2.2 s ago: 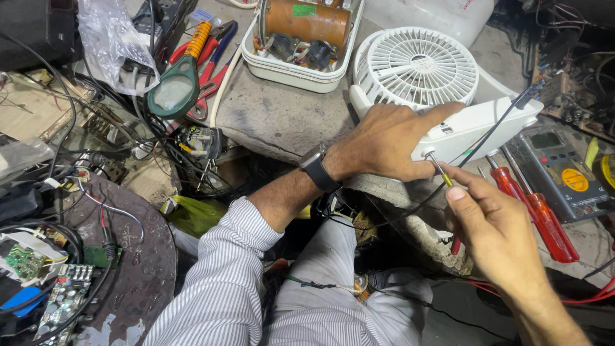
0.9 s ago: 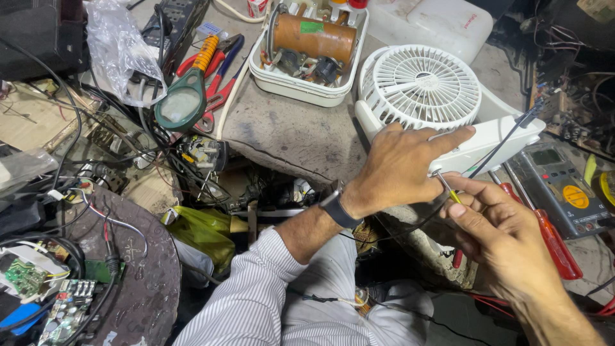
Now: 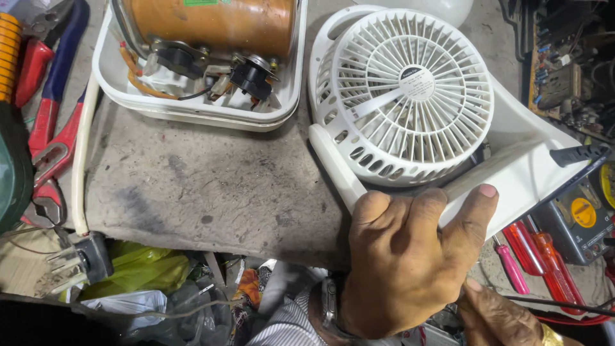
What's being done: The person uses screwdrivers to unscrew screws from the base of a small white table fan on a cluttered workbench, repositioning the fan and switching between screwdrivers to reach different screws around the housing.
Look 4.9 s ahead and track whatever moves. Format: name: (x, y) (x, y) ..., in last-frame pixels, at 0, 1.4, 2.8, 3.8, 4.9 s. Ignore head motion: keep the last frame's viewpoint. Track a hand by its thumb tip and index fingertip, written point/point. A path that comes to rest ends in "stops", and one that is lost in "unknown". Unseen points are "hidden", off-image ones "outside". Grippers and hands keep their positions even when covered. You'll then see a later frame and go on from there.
yellow-handled screwdriver: hidden (468, 251) (451, 233) (441, 218) (449, 225)
left hand: (466, 231)/(484, 190) (440, 246)/(455, 247) (483, 203)/(577, 138) (482, 198)/(589, 113) (483, 193)/(605, 106)
right hand: (475, 296)/(479, 276) (488, 252)/(458, 241) (459, 254)/(448, 212) (453, 260)/(455, 218) (459, 253)/(461, 219)

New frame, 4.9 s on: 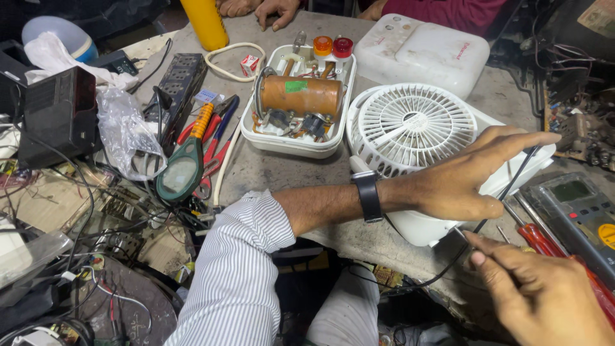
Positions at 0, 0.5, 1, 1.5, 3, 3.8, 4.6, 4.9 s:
small white table fan: (438, 159) (438, 160) (438, 161) (440, 162) (460, 170) (453, 177) (471, 189) (465, 188)
yellow-handled screwdriver: (466, 239) (495, 257) (509, 274) (486, 254) (522, 276) (529, 284) (469, 298) (458, 282)
left hand: (489, 210)/(554, 133) (489, 205)/(543, 131) (486, 202)/(537, 132) (485, 200)/(538, 133) (434, 173)/(499, 76) (430, 178)/(489, 69) (455, 197)/(511, 83) (452, 196)/(504, 80)
right hand: (479, 265)/(476, 234) (491, 265)/(509, 252) (498, 275)/(521, 264) (500, 273)/(504, 248) (520, 280)/(531, 268) (525, 292)/(538, 279) (462, 306)/(491, 295) (450, 289)/(478, 279)

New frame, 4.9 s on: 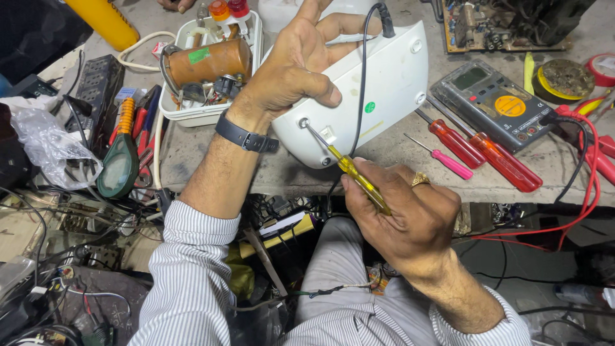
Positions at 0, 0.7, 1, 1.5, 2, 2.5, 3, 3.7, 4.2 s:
yellow-handled screwdriver: (350, 169) (360, 166) (366, 167) (374, 168) (376, 157) (378, 154) (366, 141) (382, 150) (374, 143)
left hand: (336, 101)/outside (354, 108)/outside (365, 108)/outside (370, 109)/(375, 7) (377, 108)/(384, 17) (382, 107)/(391, 19) (386, 107)/(394, 19) (394, 105)/(400, 25) (392, 107)/(396, 22)
right hand: (348, 179)/(361, 160) (358, 176)/(369, 155) (368, 175)/(375, 157) (372, 178)/(378, 153) (378, 161)/(366, 148) (378, 158)/(369, 141) (408, 181)/(374, 142) (397, 156)/(387, 146) (405, 189)/(387, 145)

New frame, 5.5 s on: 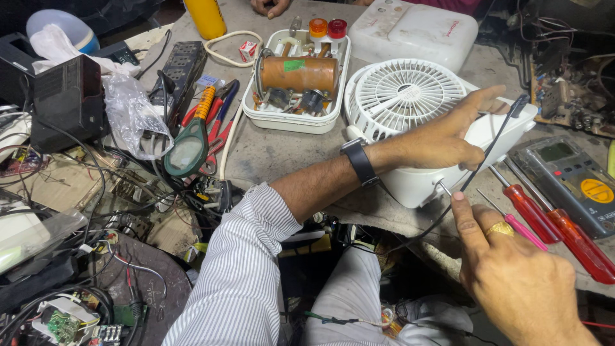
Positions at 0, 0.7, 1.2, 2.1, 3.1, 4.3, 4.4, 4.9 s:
small white table fan: (432, 130) (434, 131) (433, 130) (428, 131) (429, 131) (436, 145) stops
yellow-handled screwdriver: (449, 194) (461, 203) (456, 204) (450, 194) (458, 213) (476, 244) (470, 239) (464, 235)
left hand: (474, 159)/(498, 87) (471, 159)/(499, 86) (488, 157)/(511, 88) (486, 156)/(505, 88) (485, 158)/(506, 100) (467, 161)/(486, 118) (466, 161)/(485, 119) (468, 163)/(484, 126)
right hand: (476, 257)/(465, 200) (473, 225)/(465, 199) (467, 211)/(451, 199) (466, 228)/(462, 196) (471, 230)/(475, 212) (474, 254)/(489, 237) (467, 248)/(483, 232) (461, 245)/(477, 229)

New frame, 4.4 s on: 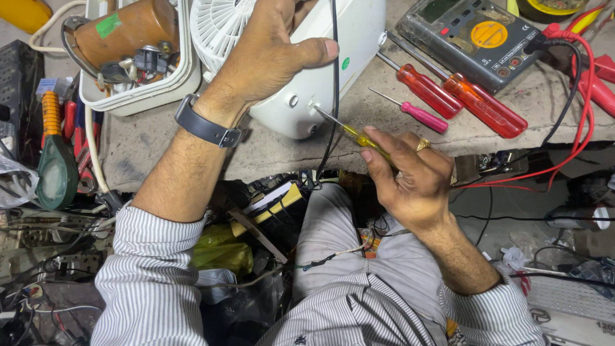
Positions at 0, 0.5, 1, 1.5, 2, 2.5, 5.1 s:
small white table fan: (293, 48) (292, 51) (292, 53) (305, 54) (298, 48) (291, 35) hidden
yellow-handled screwdriver: (363, 140) (359, 138) (358, 138) (369, 143) (372, 145) (364, 145) (311, 157)
left hand: (332, 53)/outside (333, 55)/(334, 1) (331, 59)/(332, 5) (296, 74)/outside (286, 56)/outside (266, 19)/outside unknown
right hand: (366, 151)/(371, 128) (362, 150)/(367, 127) (363, 148)/(368, 127) (377, 152)/(385, 137) (377, 152)/(388, 137) (366, 155)/(375, 137) (341, 198)/(312, 158)

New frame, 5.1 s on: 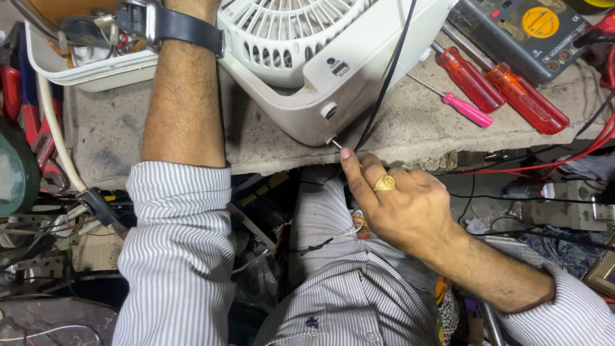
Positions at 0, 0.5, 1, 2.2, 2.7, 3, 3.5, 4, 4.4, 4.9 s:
small white table fan: hidden hidden (335, 46) (325, 45) (324, 40) (323, 37) (320, 46) (317, 42) (315, 41) (314, 35)
yellow-handled screwdriver: (339, 147) (355, 158) (372, 169) (361, 163) (362, 167) (361, 164) (366, 162) (375, 170) (372, 167) (365, 164)
right hand: (369, 190)/(345, 150) (368, 173)/(361, 154) (381, 178)/(384, 159) (367, 172)/(371, 179) (362, 178)/(373, 166) (371, 184)/(370, 159) (364, 171)/(373, 166) (371, 171)/(378, 155) (369, 171)/(378, 169) (372, 172)/(388, 159)

